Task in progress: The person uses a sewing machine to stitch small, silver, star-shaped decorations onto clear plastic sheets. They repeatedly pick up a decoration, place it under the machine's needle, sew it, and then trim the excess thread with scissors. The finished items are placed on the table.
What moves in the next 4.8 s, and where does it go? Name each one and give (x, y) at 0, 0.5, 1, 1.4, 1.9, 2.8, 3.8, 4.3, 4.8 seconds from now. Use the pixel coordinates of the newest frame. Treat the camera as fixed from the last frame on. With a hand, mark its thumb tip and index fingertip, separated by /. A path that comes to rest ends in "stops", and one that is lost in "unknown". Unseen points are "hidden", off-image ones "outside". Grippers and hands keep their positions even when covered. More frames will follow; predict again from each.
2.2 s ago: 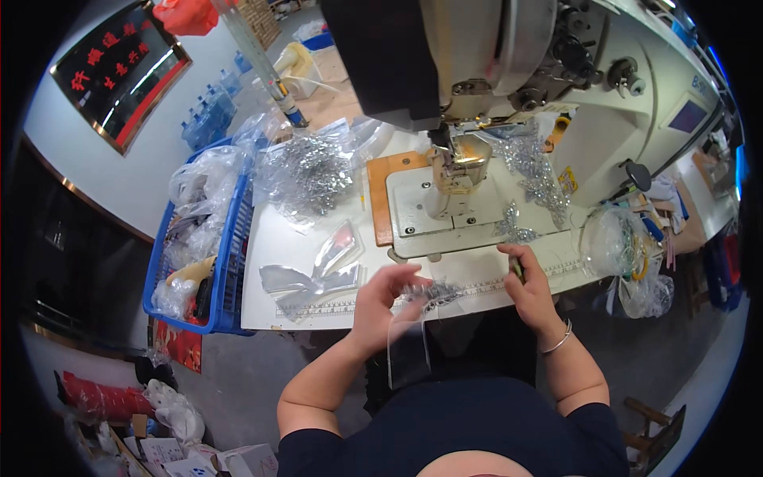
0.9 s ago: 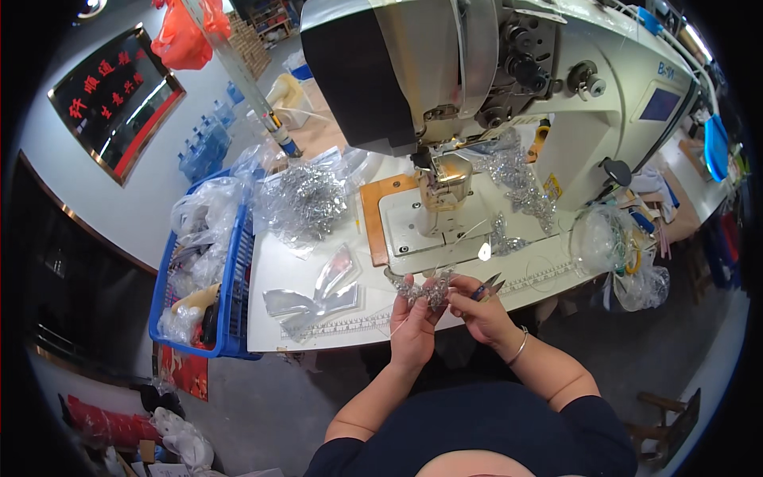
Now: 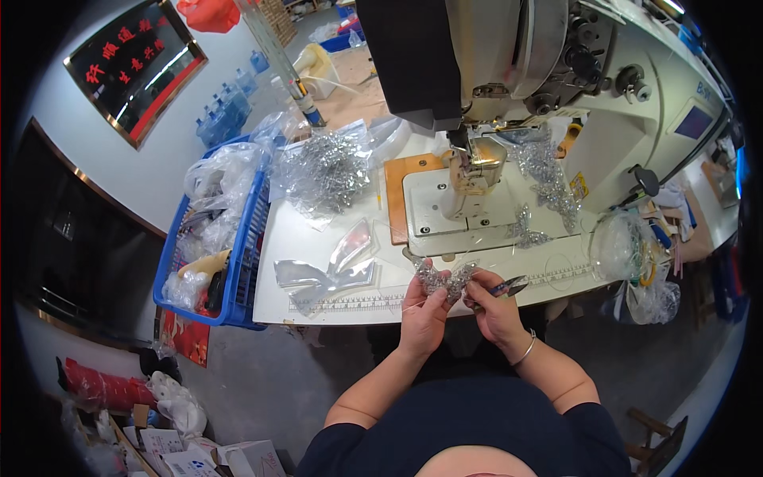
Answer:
clear plastic piece with silver butterfly decoration: (446, 281) (445, 286) (454, 297) (453, 330) (449, 290) (439, 286) (469, 274) (478, 217) (461, 167)
green and blue thread snips: (505, 287) (505, 288) (503, 300) (500, 300) (497, 300) (464, 327) (512, 264) (526, 217) (501, 166)
left hand: (441, 293)/(427, 260) (441, 298)/(427, 268) (446, 309)/(430, 290) (431, 344)/(433, 348) (438, 294)/(435, 273) (442, 289)/(438, 265) (411, 292)/(426, 262) (466, 219)/(458, 196) (445, 159)/(446, 155)
right hand: (471, 286)/(466, 272) (471, 288)/(466, 275) (463, 304)/(467, 296) (474, 334)/(473, 333) (465, 314)/(464, 297) (460, 296)/(458, 281) (487, 259)/(481, 262) (492, 208)/(486, 210) (478, 161)/(488, 162)

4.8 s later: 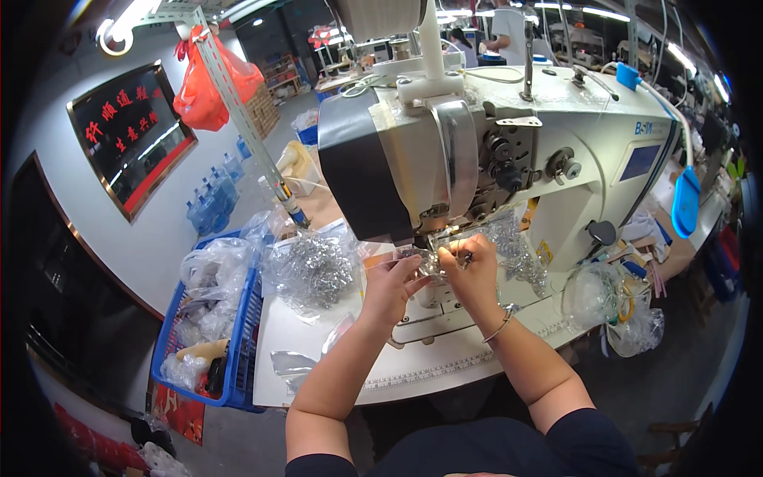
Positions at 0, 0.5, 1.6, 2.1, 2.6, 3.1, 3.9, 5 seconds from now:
clear plastic piece with silver butterfly decoration: (429, 262) (431, 264) (426, 262) (427, 264) (430, 327) (432, 358) (438, 359) (439, 359)
green and blue thread snips: (464, 255) (465, 250) (462, 243) (462, 246) (516, 313) (447, 346) (457, 364) (451, 364)
left hand: (414, 257)/(415, 253) (413, 254)/(412, 249) (409, 252)/(408, 249) (407, 252)/(408, 248) (416, 332)/(413, 318) (423, 365)/(414, 348) (431, 393)/(441, 382) (435, 393)/(443, 382)
right hand: (443, 254)/(453, 254) (444, 247)/(451, 243) (441, 246)/(444, 239) (439, 247)/(444, 242) (488, 321)/(489, 314) (455, 353)/(459, 340) (467, 371)/(466, 357) (461, 371)/(459, 359)

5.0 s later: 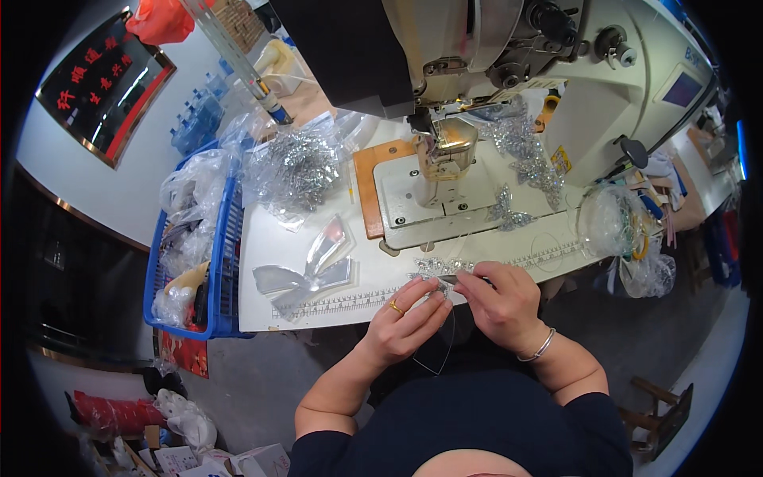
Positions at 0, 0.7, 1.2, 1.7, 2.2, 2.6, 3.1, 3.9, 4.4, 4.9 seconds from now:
clear plastic piece with silver butterfly decoration: (441, 272) (428, 282) (432, 262) (444, 266) (444, 265) (438, 269) (405, 264) (316, 132) hidden hidden
green and blue thread snips: (457, 280) (535, 245) (535, 245) (535, 245) (535, 245) (535, 245) (535, 245) (535, 245) (531, 244) (539, 231)
left hand: (436, 314)/(446, 302) (405, 284)/(408, 251) (446, 313)/(429, 267) (398, 267)/(429, 256) (413, 271)/(401, 248) (411, 271)/(397, 249) (379, 277)/(365, 254) (324, 159)/(303, 130) (308, 223)/(296, 211) (313, 260)/(309, 256)
right hand: (466, 289)/(466, 274) (469, 286)/(466, 270) (448, 291)/(448, 254) (477, 251)/(466, 244) (468, 262)/(466, 242) (463, 260)/(460, 240) (425, 259)/(424, 242) (321, 130)/(339, 112) (541, 255)/(538, 242) (549, 247)/(551, 237)

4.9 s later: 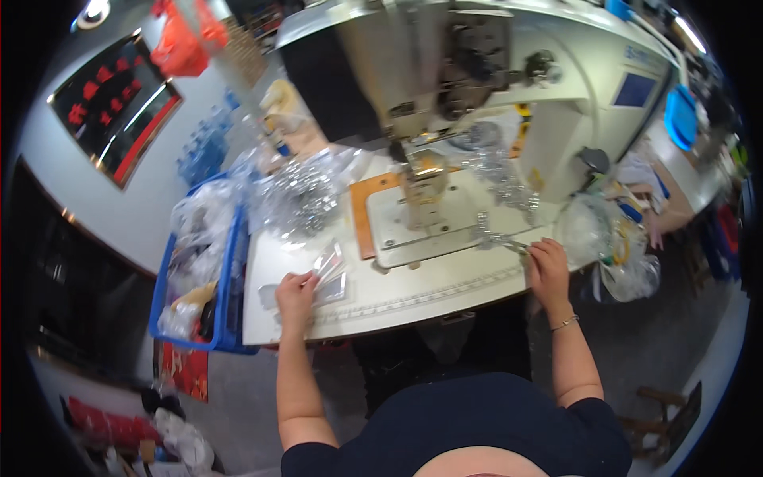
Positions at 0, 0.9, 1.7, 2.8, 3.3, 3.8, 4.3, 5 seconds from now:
green and blue thread snips: (520, 247) (534, 252) stops
silver butterfly decoration: (489, 235) (489, 235) (489, 235) (484, 277) (433, 300) (489, 307) (440, 319) (433, 306)
clear bow-shaped plastic sheet: (317, 280) (320, 275) (312, 290) (426, 285) (413, 280) (420, 286) (432, 292) (427, 313)
left hand: (315, 277)/(312, 274) (322, 270)/(318, 271) (269, 289)/(271, 284) (443, 306)/(442, 265) (428, 303)/(424, 289) (419, 289)/(414, 272) (427, 296)/(431, 291) (422, 308)/(429, 300)
right hand: (530, 261)/(531, 251) (339, 247)/(343, 242) (339, 257)/(337, 249) (494, 266)/(486, 260) (457, 299)/(451, 289) (504, 312)/(503, 304) (461, 316)/(459, 306) (449, 304)/(448, 299)

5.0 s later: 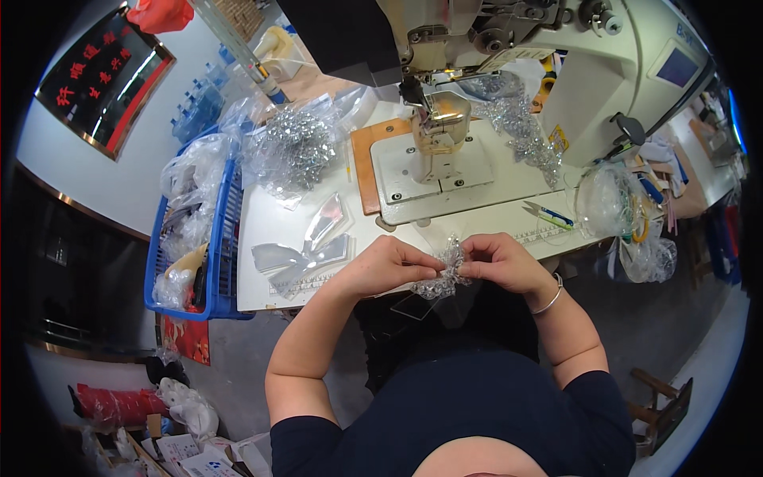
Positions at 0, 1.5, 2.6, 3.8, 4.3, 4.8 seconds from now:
silver butterfly decoration: (442, 273) (424, 245) (453, 240) (443, 225) (452, 232) (452, 247)
clear bow-shaped plastic sheet: (436, 281) (416, 254) (445, 256) (519, 229) (541, 241) (444, 249)
left hand: (430, 275)/(438, 266) (417, 256)/(406, 231) (448, 275)/(419, 225) (331, 295)/(362, 292) (439, 227)/(415, 198) (428, 240)/(441, 230)
right hand: (461, 272)/(459, 265) (501, 164)/(475, 180) (473, 233)/(474, 231) (538, 221)/(535, 218) (569, 218)/(562, 219) (469, 247)/(472, 241)

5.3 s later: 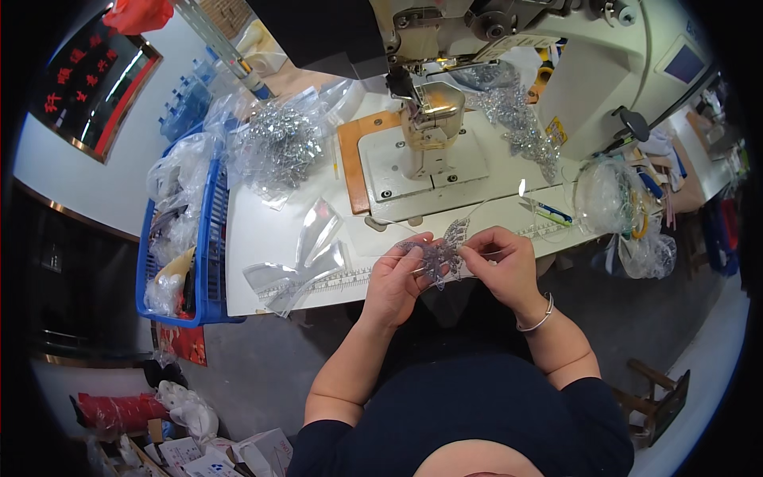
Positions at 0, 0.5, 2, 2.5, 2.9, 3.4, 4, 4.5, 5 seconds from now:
silver butterfly decoration: (442, 254) (442, 258) (447, 261) (448, 261) (448, 262) (447, 263) (448, 263) (449, 266) (445, 270)
clear bow-shaped plastic sheet: (446, 258) (446, 262) (447, 266) (449, 266) (448, 267) (445, 268) stops
left hand: (416, 247)/(429, 236) (416, 250)/(430, 241) (441, 270)/(436, 251) (439, 269)/(438, 251) (438, 267)/(438, 252) (438, 270)/(438, 254) stops
right hand: (464, 251)/(467, 248) (465, 251)/(470, 246) (465, 258)/(471, 255) (465, 257)/(472, 255) (464, 260)/(469, 256) (467, 259)/(472, 254) (467, 260)/(475, 260) (475, 263)/(472, 258) (464, 270)/(468, 262)

